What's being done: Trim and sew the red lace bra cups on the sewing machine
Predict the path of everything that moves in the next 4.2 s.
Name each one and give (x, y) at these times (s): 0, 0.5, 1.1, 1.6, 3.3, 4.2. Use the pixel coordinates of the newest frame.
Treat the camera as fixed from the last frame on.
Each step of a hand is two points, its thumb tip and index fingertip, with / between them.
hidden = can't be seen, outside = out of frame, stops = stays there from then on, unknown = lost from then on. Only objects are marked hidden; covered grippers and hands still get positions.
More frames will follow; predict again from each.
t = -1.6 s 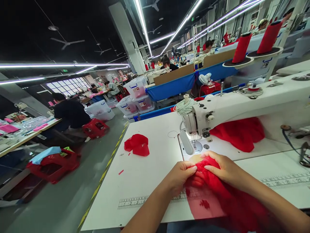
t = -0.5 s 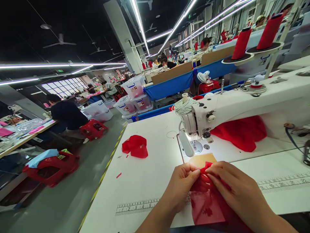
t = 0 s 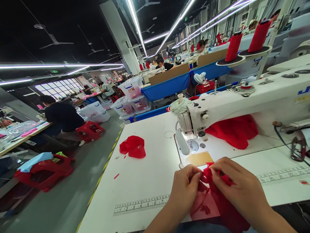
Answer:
red-handled scissors: (298, 149) (298, 149) (298, 149) (298, 149) (270, 166) (266, 165)
left hand: (203, 171)/(203, 179) (212, 176)/(205, 178) (213, 173)/(212, 180) (202, 169)/(203, 170) (193, 169)/(194, 162) unknown
right hand: (214, 170)/(212, 176) (215, 167)/(216, 173) (217, 166)/(214, 171) (241, 164)/(237, 158) (270, 171)/(266, 163) (206, 177)/(209, 171)

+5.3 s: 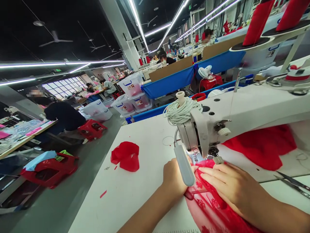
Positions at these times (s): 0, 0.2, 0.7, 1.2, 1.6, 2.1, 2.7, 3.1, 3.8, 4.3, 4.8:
red lace bra cup: (213, 204) (213, 200) (213, 199) (213, 196) (212, 192) (212, 193) (211, 194) (211, 194) (213, 198) (212, 199) (212, 201)
left hand: (193, 167)/(190, 170) (191, 168)/(194, 167) (206, 202)/(201, 172) (212, 204)/(202, 173) (210, 198)/(200, 172) (211, 199)/(200, 173) (209, 199)/(199, 170) (208, 196)/(199, 170) (206, 197)/(199, 170) (205, 199)/(199, 171) (202, 196)/(198, 170)
right hand: (224, 182)/(201, 176) (222, 180)/(204, 178) (220, 178)/(210, 181) (218, 174)/(202, 171) (224, 171)/(213, 168) (218, 173)/(205, 171) (218, 173)/(207, 175) (217, 172)/(208, 172) (217, 173)/(205, 171) (221, 174)/(204, 167) (222, 173)/(206, 168)

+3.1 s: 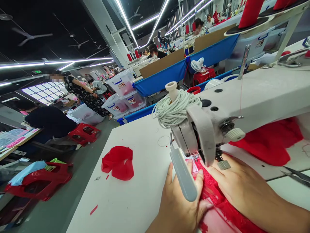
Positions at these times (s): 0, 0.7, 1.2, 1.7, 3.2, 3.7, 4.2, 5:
red lace bra cup: (217, 202) (220, 207) (218, 208) (218, 211) (213, 204) (234, 224) (223, 212) (222, 207)
thin white ring: hidden hidden hidden hidden (295, 225) (269, 138) stops
left hand: (213, 205)/(201, 173) (212, 208)/(200, 175) (211, 209)/(200, 175) (206, 204)/(200, 174) (301, 182)/(305, 179) (220, 216)/(215, 194) (215, 219)/(202, 177) (214, 216)/(205, 176)
right hand: (221, 174)/(211, 175) (222, 176)/(207, 174) (226, 176)/(206, 170) (227, 176)/(208, 170) (226, 179)/(202, 174) (222, 184)/(203, 176) (225, 182)/(205, 181) (221, 179)/(210, 186)

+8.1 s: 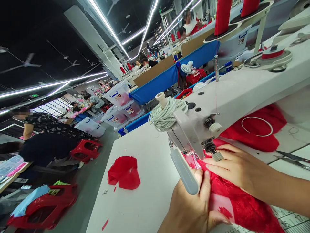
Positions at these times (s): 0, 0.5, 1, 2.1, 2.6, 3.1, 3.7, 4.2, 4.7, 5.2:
red lace bra cup: (232, 197) (231, 196) (227, 191) (208, 166) (204, 169) (208, 169) (205, 162) (203, 161) (206, 161) (214, 173)
left hand: (238, 231)/(207, 172) (235, 228)/(205, 173) (230, 220)/(204, 169) (202, 169)/(198, 177) (205, 174)/(187, 184) (213, 181)/(197, 181) (200, 171)/(194, 180) (210, 175)/(201, 161) (202, 169)/(203, 170) (204, 177)/(209, 180)
right hand: (219, 166)/(209, 174) (218, 167)/(207, 172) (219, 160)/(212, 170) (225, 169)/(213, 154) (218, 158)/(222, 165) (223, 168)/(226, 166) (218, 163)/(219, 160) (216, 155)/(217, 158) (216, 161)/(217, 160) (231, 168)/(226, 177)

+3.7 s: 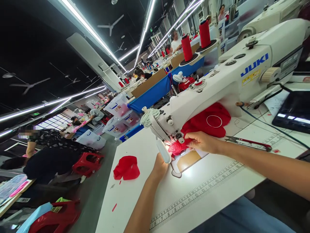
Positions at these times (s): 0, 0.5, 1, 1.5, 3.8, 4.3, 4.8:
red lace bra cup: (178, 147) (179, 148) (181, 148) (187, 155) (187, 157) (190, 159) (188, 157)
left hand: (175, 153)/(173, 160) (183, 156)/(179, 148) (179, 153)/(180, 154) (179, 158)/(184, 160) (198, 180)/(182, 155) (201, 186)/(182, 156) (199, 183)/(180, 154)
right hand: (185, 146)/(187, 145) (187, 143)/(187, 144) (188, 147)/(187, 146) (198, 151)/(194, 157) unknown

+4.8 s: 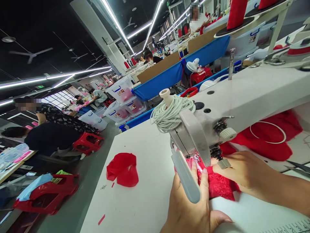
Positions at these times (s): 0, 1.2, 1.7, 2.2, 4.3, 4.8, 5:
red lace bra cup: (216, 180) (211, 166) (214, 167) (218, 177) (218, 183) stops
left hand: (234, 229)/(203, 171) (210, 179)/(205, 173) (208, 171)/(201, 183) (203, 175)/(209, 183) outside/(204, 171) (237, 232)/(205, 173) (234, 229)/(204, 172)
right hand: (231, 170)/(229, 181) (222, 161)/(220, 167) (226, 164)/(221, 167) (220, 179)/(219, 179) (221, 171)/(228, 184) (223, 171)/(224, 181) unknown

